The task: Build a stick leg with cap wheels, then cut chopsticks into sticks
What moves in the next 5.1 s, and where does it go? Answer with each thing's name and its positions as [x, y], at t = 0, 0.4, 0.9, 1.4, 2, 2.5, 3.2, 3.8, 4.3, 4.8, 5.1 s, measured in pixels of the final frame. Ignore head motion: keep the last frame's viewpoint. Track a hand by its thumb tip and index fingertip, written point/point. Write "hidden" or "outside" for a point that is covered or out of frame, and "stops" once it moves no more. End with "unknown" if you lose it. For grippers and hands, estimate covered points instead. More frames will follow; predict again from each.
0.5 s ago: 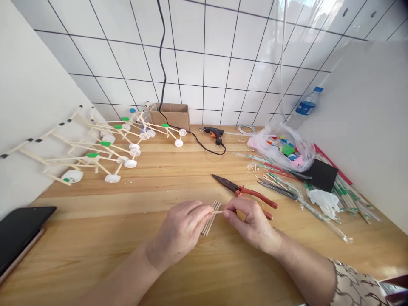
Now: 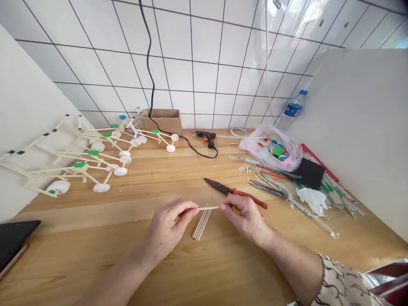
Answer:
wooden chopstick piece: [206, 208] [211, 206] [210, 213] [213, 214] [212, 221] [215, 217] [213, 218] [212, 218] [210, 216] stops
left hand: [195, 210]/[198, 212] [197, 208]/[197, 216] [205, 218]/[207, 224] [207, 220]/[205, 231] [210, 227]/[209, 235] [210, 226]/[207, 235] [209, 227]/[205, 235] [205, 221]/[203, 234] [206, 219]/[207, 230] [205, 217]/[202, 227] [204, 218]/[202, 229]
right hand: [221, 207]/[224, 216] [226, 197]/[224, 213] [222, 207]/[223, 214] [223, 204]/[221, 219] [220, 211]/[220, 218] [223, 205]/[224, 221] [216, 217]/[216, 220] [220, 217]/[219, 223] [221, 212]/[221, 218] stops

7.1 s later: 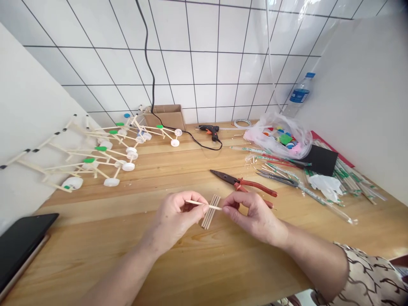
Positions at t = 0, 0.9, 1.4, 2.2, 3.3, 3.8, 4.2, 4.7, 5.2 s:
wooden chopstick piece: [204, 205] [214, 222] [214, 204] [196, 185] [197, 184] [195, 183] [200, 191] stops
red-handled pliers: [238, 183] [238, 183] [238, 183] [238, 183] [231, 178] [220, 196] [218, 201] stops
left hand: [208, 207]/[208, 212] [222, 215]/[221, 225] [217, 209]/[216, 214] [200, 191]/[201, 192] [200, 189]/[201, 191] [198, 187]/[198, 193] [201, 192]/[202, 199] stops
right hand: [225, 208]/[223, 215] [221, 205]/[222, 214] [224, 201]/[223, 204] [249, 199]/[251, 195] [237, 201]/[232, 204] [233, 226]/[226, 221] [232, 229]/[229, 229] [234, 228]/[237, 230] [234, 226]/[238, 230]

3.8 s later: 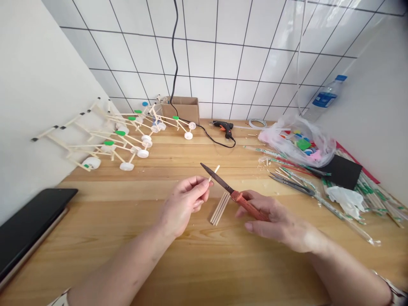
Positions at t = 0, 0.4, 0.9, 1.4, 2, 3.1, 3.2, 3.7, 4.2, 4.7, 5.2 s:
wooden chopstick piece: [210, 178] [213, 186] [211, 191] [213, 189] [217, 189] [217, 183] stops
red-handled pliers: [235, 195] [232, 199] [233, 200] [233, 199] [234, 203] [233, 193] [232, 192] [230, 188] stops
left hand: [213, 182]/[211, 188] [215, 188]/[214, 195] [213, 186]/[216, 193] [216, 186]/[216, 195] [218, 191]/[215, 198] [217, 185]/[213, 197] [217, 184]/[213, 196] [216, 182]/[215, 194] [211, 183]/[214, 193] stops
right hand: [246, 228]/[238, 221] [244, 231]/[241, 229] [246, 229]/[249, 232] [245, 228]/[250, 232] [242, 233]/[237, 201] [247, 219]/[247, 210] [247, 217]/[248, 208] [249, 210]/[245, 203] [248, 209]/[244, 203] [244, 212]/[238, 205] [246, 211]/[240, 204]

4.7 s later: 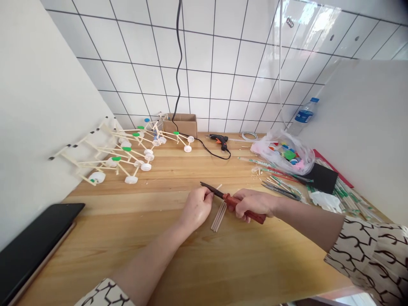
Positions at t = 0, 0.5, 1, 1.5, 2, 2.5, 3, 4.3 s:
wooden chopstick piece: [214, 192] [213, 192] [212, 192] [209, 194] [208, 194] [211, 193] [220, 202] [207, 192]
red-handled pliers: [227, 198] [226, 198] [225, 197] [225, 196] [230, 191] [244, 192] stops
left hand: [211, 194]/[214, 202] [210, 194]/[214, 201] [209, 194]/[213, 202] [209, 194]/[213, 202] [211, 194]/[211, 204] [216, 192]/[219, 192] [220, 200]/[222, 199] [198, 186]/[201, 188]
right hand: [240, 217]/[235, 211] [242, 217]/[237, 211] [243, 215]/[237, 210] [243, 214]/[238, 209] [237, 207]/[238, 206] [243, 201]/[247, 197] [224, 199]/[226, 205] [238, 187]/[239, 195]

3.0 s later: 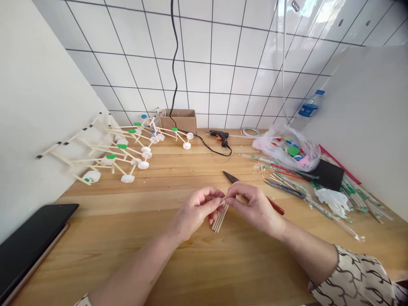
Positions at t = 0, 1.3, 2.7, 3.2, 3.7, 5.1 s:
wooden chopstick piece: [221, 201] [206, 191] stops
short wooden chopstick offcut: hidden hidden hidden [215, 183] [228, 209] [217, 207]
left hand: [222, 200]/[223, 199] [198, 185]/[201, 187] [201, 186]/[204, 189] [210, 192]/[212, 188] [222, 207]/[222, 213] [219, 201]/[215, 206]
right hand: [226, 198]/[228, 205] [240, 186]/[242, 194] unknown

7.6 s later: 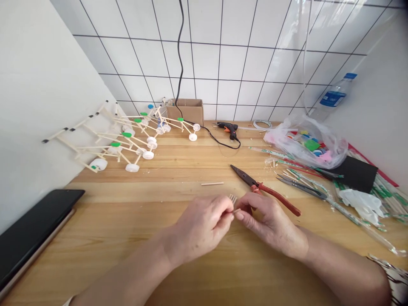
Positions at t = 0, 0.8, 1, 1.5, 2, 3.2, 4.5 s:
right hand: [237, 213]/[237, 217] [242, 214]/[245, 224] [242, 216]/[249, 226] [241, 215]/[244, 226] [240, 217]/[238, 222] [240, 218]/[240, 226] [235, 214]/[237, 212]

